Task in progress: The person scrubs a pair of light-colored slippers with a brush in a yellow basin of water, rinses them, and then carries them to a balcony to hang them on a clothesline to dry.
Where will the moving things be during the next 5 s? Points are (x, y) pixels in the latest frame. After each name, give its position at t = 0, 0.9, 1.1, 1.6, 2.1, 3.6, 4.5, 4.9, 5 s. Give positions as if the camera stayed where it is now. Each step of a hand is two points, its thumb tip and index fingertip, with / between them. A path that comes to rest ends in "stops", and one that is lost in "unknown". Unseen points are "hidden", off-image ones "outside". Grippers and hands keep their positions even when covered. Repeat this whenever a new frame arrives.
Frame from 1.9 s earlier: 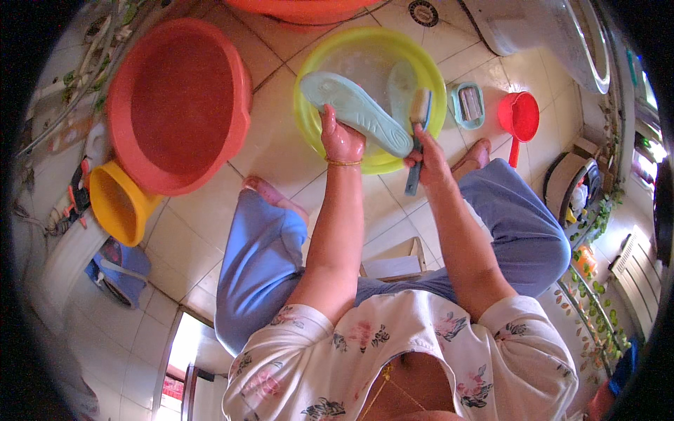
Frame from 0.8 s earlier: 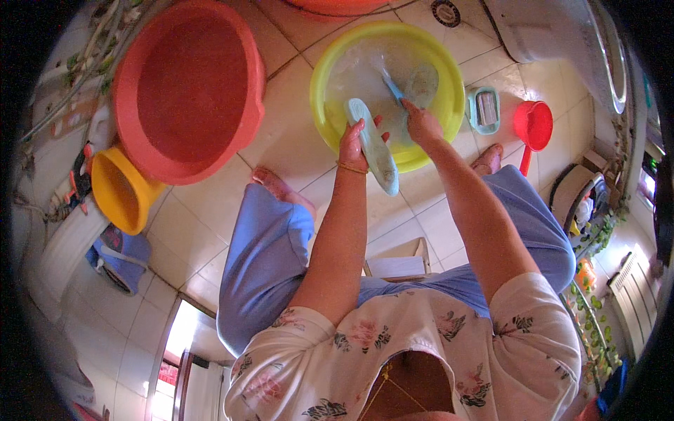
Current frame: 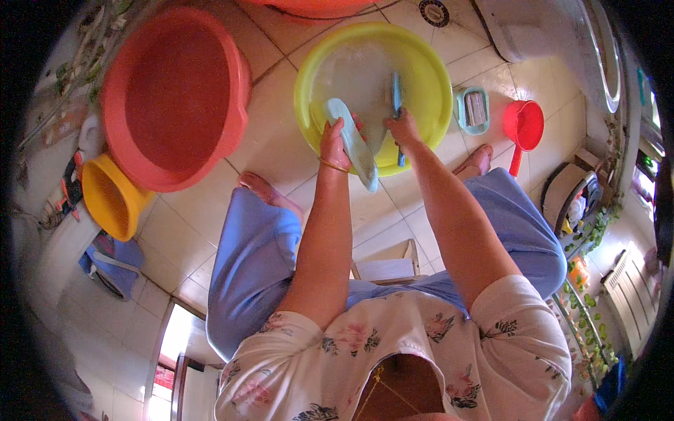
light blue insole: (353, 143) (371, 149) (381, 157) (374, 150) (367, 147) (369, 142) (335, 113) (313, 108) (316, 101)
light blue insole: (378, 128) (367, 146) (381, 159) (375, 149) (369, 145) (376, 145) (343, 110) (326, 109) (330, 103)
blue scrub brush: (398, 114) (386, 147) (371, 102) (384, 111) (400, 109) (379, 124) (420, 145) (416, 117) (411, 123)
left hand: (339, 118)/(347, 110) (337, 111)/(373, 101) (350, 113)/(376, 109) (363, 124)/(370, 109) (337, 114)/(364, 106) (340, 112)/(351, 110) (312, 110)/(322, 92) (300, 106)/(307, 84) (298, 100)/(301, 80)
right hand: (384, 120)/(395, 111) (398, 173)/(388, 152) (381, 118)/(373, 104) (396, 128)/(389, 112) (408, 121)/(402, 109) (396, 148)/(383, 129) (423, 162)/(425, 145) (424, 139)/(424, 121) (421, 139)/(419, 123)

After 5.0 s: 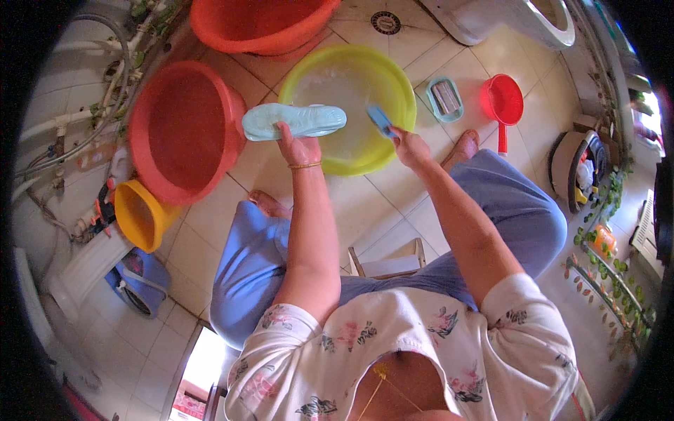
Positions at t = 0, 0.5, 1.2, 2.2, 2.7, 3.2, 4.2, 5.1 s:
light blue insole: (294, 123) (304, 135) (343, 140) (347, 140) (347, 140) (336, 129) (339, 129) hidden
light blue insole: (296, 119) (306, 131) (343, 136) (347, 137) (347, 137) (337, 127) (353, 104) hidden
blue scrub brush: (386, 128) (423, 70) (296, 88) (269, 131) (266, 134) (292, 166) stops
left hand: (278, 124)/(281, 110) (291, 132)/(290, 122) (330, 136)/(328, 129) (333, 138)/(333, 132) (333, 136)/(334, 130) (316, 138)/(332, 119) (350, 150)/(352, 146) (343, 148)/(342, 148)
right hand: (393, 139)/(390, 126) (410, 95)/(413, 79) (294, 111)/(289, 100) (248, 132)/(235, 133) (246, 135)/(228, 133) (359, 155)/(351, 116) (369, 124)/(374, 120) (365, 133)/(373, 129)

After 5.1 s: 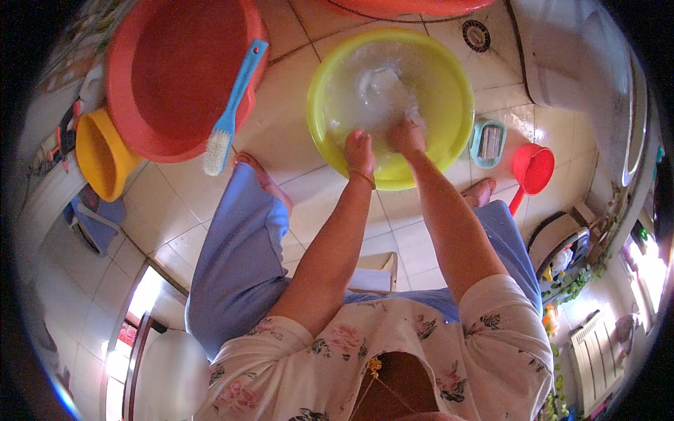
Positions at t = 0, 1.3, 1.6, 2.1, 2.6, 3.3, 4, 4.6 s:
light blue insole: hidden (462, 161) (471, 154) (412, 98) (415, 106) (419, 120) (403, 123) (391, 128)
light blue insole: hidden hidden hidden hidden hidden (422, 120) (407, 125) (394, 128)
left hand: (366, 134)/(363, 131) (442, 106)/(448, 133) (458, 110)/(456, 134) (371, 96)/(343, 89) (397, 126)/(389, 123) (427, 128)/(434, 120) (406, 126)/(411, 121) (393, 130)/(396, 127)
right hand: (392, 125)/(401, 124) (442, 160)/(464, 145) (453, 154)/(468, 136) (433, 107)/(438, 105) (409, 124)/(411, 115) (469, 149)/(464, 141) (512, 168)/(525, 165) (509, 181)/(507, 182)

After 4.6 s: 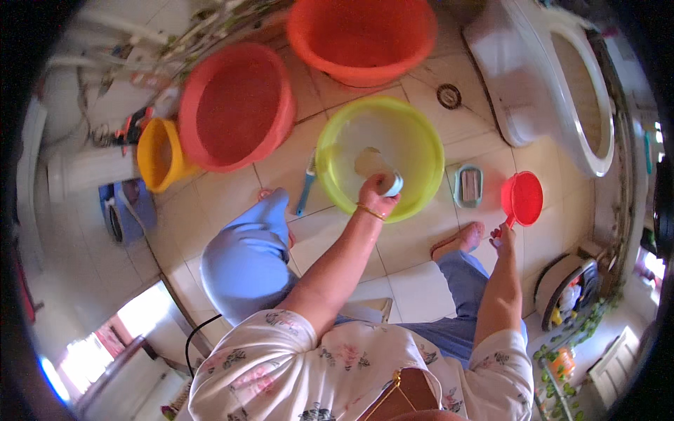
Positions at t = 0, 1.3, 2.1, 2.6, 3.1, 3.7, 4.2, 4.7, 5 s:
light blue insole: (377, 172) (373, 172) (380, 179) (417, 199) (426, 252) (421, 211) (431, 227) (444, 247) (454, 252)
light blue insole: (379, 172) hidden (384, 178) (421, 198) (429, 251) hidden hidden hidden (456, 252)
red water ladle: (521, 199) (262, 97) (464, 207) (441, 227) (441, 219) stops
left hand: (379, 174)/(381, 171) (380, 178)/(381, 173) (384, 192)/(379, 180) (415, 218)/(415, 200) (423, 236)/(425, 224) (418, 226)/(424, 209) (435, 216)/(434, 203) (445, 212)/(442, 209) (452, 216)/(455, 216)
right hand: (500, 223)/(499, 226) (299, 136)/(302, 137) (446, 258)/(445, 253) (409, 253)/(409, 249) (427, 268)/(435, 260) (430, 221)/(433, 218) (439, 216)/(440, 215) (462, 261)/(460, 252) (473, 246)/(473, 236)

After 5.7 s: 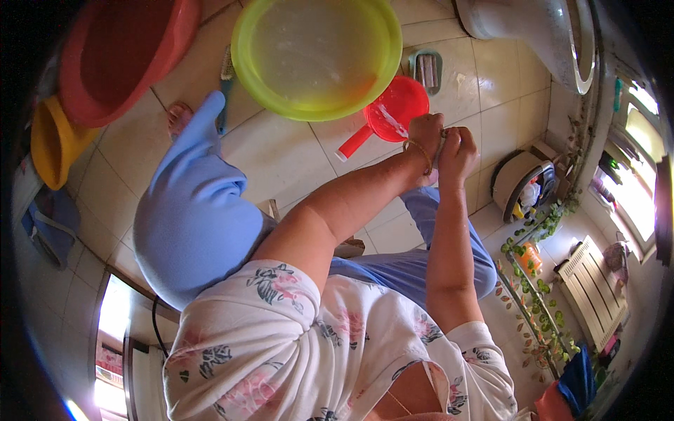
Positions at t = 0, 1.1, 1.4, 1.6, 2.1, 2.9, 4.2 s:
light blue insole: (440, 145) (385, 108) (386, 106) (398, 105) (401, 111) (408, 117) (398, 101)
left hand: (443, 129)/(435, 130) (382, 98)/(371, 94) (381, 95)/(383, 98) (378, 92)/(371, 89) (375, 92)/(367, 91) (378, 92)/(369, 91) (398, 85)/(398, 87)
right hand: (454, 129)/(449, 131) (388, 112)/(396, 99) (396, 108)/(396, 99) (417, 109)/(417, 99) (422, 96)/(414, 98) (431, 129)/(442, 118) (390, 104)/(389, 96)

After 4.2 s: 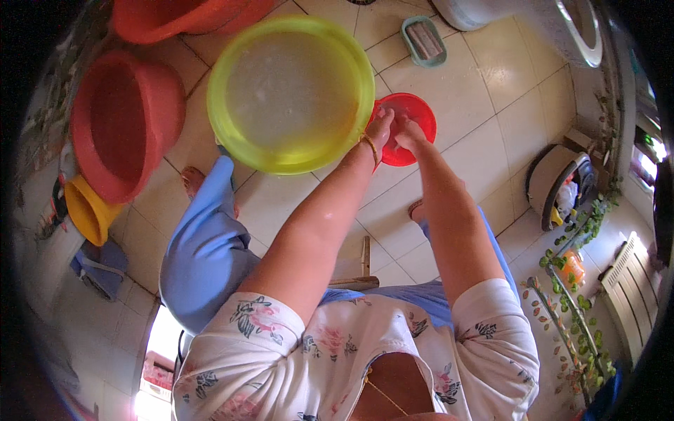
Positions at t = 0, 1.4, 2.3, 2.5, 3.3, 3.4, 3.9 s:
light blue insole: (394, 124) (243, 116) (281, 161) (261, 145) (276, 161) (270, 169) (297, 187)
light blue insole: hidden (307, 140) (348, 153) (319, 170) (315, 160) (292, 157) (304, 186)
left hand: (386, 109)/(390, 109) (304, 172)/(288, 132) (273, 171)/(282, 138) (283, 174)/(292, 139) (314, 180)/(309, 149) (303, 177)/(295, 146) (268, 141)/(283, 124)
right hand: (388, 128)/(387, 120) (332, 184)/(341, 160) (379, 161)/(375, 133) (353, 180)/(351, 152) (345, 175)/(350, 152) (334, 193)/(333, 177) (334, 245)/(345, 226)

